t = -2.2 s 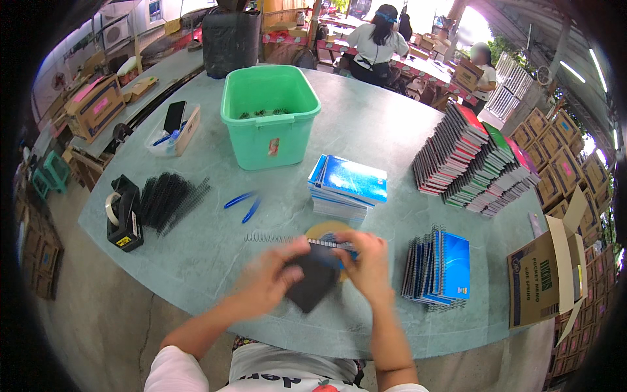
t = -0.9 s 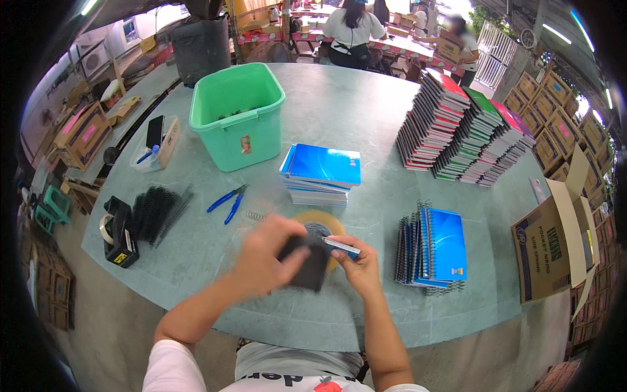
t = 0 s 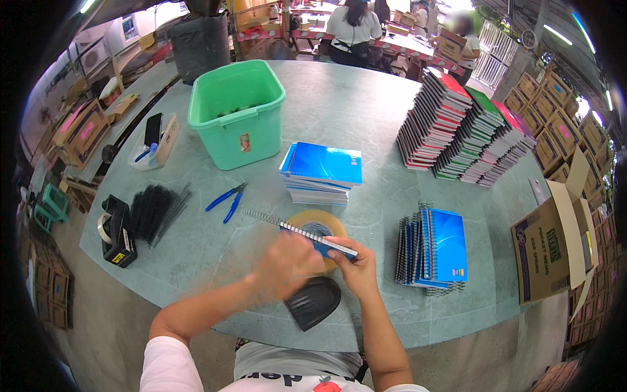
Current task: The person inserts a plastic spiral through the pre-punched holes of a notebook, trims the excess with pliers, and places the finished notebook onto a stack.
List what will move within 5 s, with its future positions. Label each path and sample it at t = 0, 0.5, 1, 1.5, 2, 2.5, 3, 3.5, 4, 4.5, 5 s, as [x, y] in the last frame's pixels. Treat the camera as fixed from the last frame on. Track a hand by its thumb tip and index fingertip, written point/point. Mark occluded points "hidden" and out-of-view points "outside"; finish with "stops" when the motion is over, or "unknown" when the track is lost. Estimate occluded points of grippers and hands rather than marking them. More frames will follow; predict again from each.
black rubber pad: [315, 302] [312, 281] [311, 300] [316, 308] stops
black plastic spiral: [290, 226] [288, 226] [291, 230] [290, 234] [288, 238] [292, 232] [302, 231] [303, 237] [305, 232] [306, 236] [305, 238]
left hand: [317, 280]/[314, 268] [306, 277]/[315, 258] [315, 287]/[320, 269] [314, 253]/[314, 240] [313, 247]/[307, 242] [304, 248]/[304, 232] [312, 247]/[308, 234] [314, 247]/[311, 232] [318, 246]/[315, 232] [319, 246]/[315, 234] [325, 252]/[321, 236]

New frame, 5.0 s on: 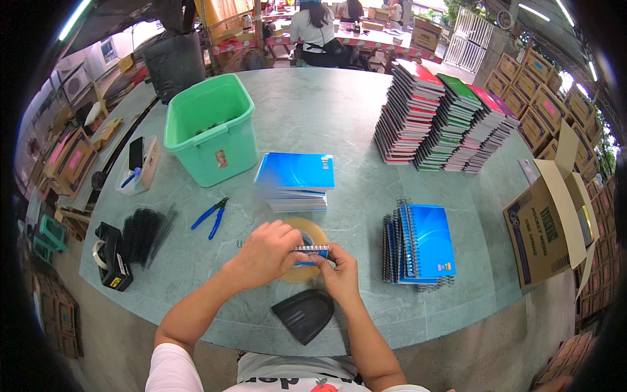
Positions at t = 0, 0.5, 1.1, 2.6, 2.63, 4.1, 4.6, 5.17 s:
blue pocket notebook: [297, 254] [288, 249] [290, 255] [432, 236] stops
blue pocket notebook: [299, 171] [299, 171] [299, 171] [299, 171] [299, 171] [299, 250] [297, 259] [289, 260]
black plastic spiral: [285, 247] [284, 241] [286, 248] [459, 233] [458, 233] [453, 237] stops
black plastic spiral: hidden hidden hidden hidden hidden [167, 235] [234, 271] [229, 266]
left hand: [305, 259]/[299, 243] [318, 262]/[320, 250] [321, 266]/[319, 257] [260, 269]/[259, 265] [260, 269]/[260, 265] [178, 246]/[173, 240] [262, 262]/[258, 255] [258, 261]/[257, 253]
right hand: [313, 256]/[313, 249] [318, 259]/[317, 250] [317, 264]/[316, 251] [461, 242]/[468, 226] [463, 241]/[473, 222] [284, 248]/[287, 241] [280, 252]/[277, 245] [276, 259]/[272, 250]

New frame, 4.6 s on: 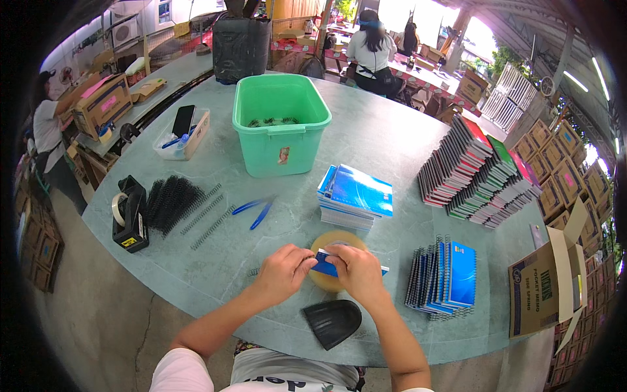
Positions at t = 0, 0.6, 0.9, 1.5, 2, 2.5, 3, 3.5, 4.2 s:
black rubber pad: [333, 322] [333, 322] [333, 322] [333, 322] [333, 322] [310, 261] [315, 247] [337, 257] [327, 324]
blue pocket notebook: [348, 268] [341, 267] [345, 267] [349, 268] [361, 264] [346, 260] [347, 269] [347, 270] [333, 268]
black plastic spiral: [281, 266] [275, 260] [293, 256] [287, 255] [298, 238] [290, 241] [312, 253] [322, 255] [316, 255]
left hand: [314, 264]/[310, 256] [307, 262]/[308, 254] [317, 262]/[314, 252] [319, 264]/[315, 255] [344, 293]/[336, 277] [301, 267]/[306, 239] [316, 256]/[325, 242] [330, 254]/[341, 243] [336, 306]/[342, 297]
right hand: [331, 258]/[329, 251] [326, 264]/[324, 255] [330, 257]/[331, 248] [336, 261]/[338, 255] [340, 264]/[343, 251] [362, 266]/[362, 254] [355, 273]/[353, 262] [351, 275]/[349, 262] [344, 276]/[343, 261]

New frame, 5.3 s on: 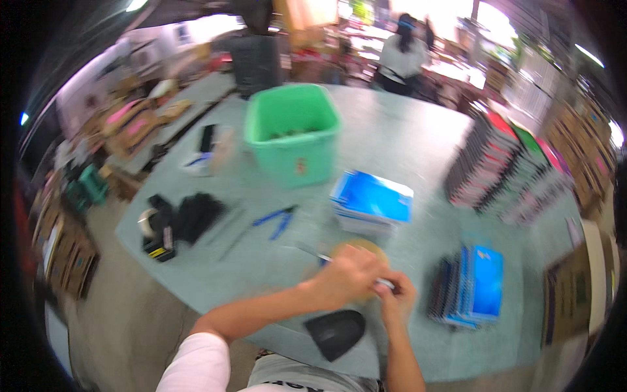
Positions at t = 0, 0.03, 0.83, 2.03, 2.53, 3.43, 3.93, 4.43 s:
blue pocket notebook: [359, 274] [359, 276] [364, 277] [455, 269] [489, 284] stops
blue pocket notebook: [377, 197] [377, 197] [377, 197] [377, 197] [377, 197] [376, 246] [359, 274] [357, 274]
black plastic spiral: [338, 265] [343, 266] [356, 269] [449, 268] [474, 281] stops
black plastic spiral: [236, 241] [236, 241] [236, 241] [236, 241] [236, 241] [239, 244] [281, 257] [295, 264]
left hand: [378, 289]/[380, 275] [379, 290]/[382, 277] [368, 281]/[366, 267] [357, 265]/[358, 253] [317, 271]/[318, 266] [266, 241]/[264, 235] [303, 264]/[306, 254] [323, 266]/[321, 259]
right hand: [375, 286]/[381, 276] [377, 287]/[384, 277] [383, 283]/[386, 272] [460, 309]/[466, 287] [458, 321]/[484, 295] [382, 252]/[376, 238] [356, 274]/[353, 261] [344, 271]/[344, 263]

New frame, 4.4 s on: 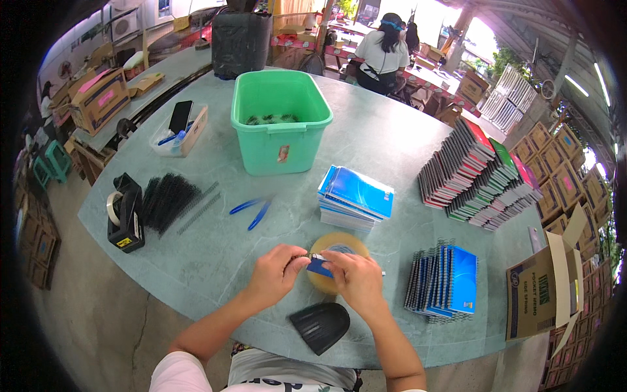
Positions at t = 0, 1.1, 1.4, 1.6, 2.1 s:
black rubber pad: [320, 325] [328, 329] [307, 265] [308, 255] [339, 280]
black plastic spiral: [279, 259] [291, 245] [305, 250] [306, 258] [321, 255]
left hand: [306, 260]/[303, 253] [325, 318]/[329, 297] [302, 271]/[311, 254] [303, 261]/[314, 244] [318, 264]/[333, 249]
right hand: [327, 265]/[326, 257] [325, 264]/[326, 247] [357, 278]/[357, 266] [353, 277]/[354, 266] [353, 277]/[356, 262]

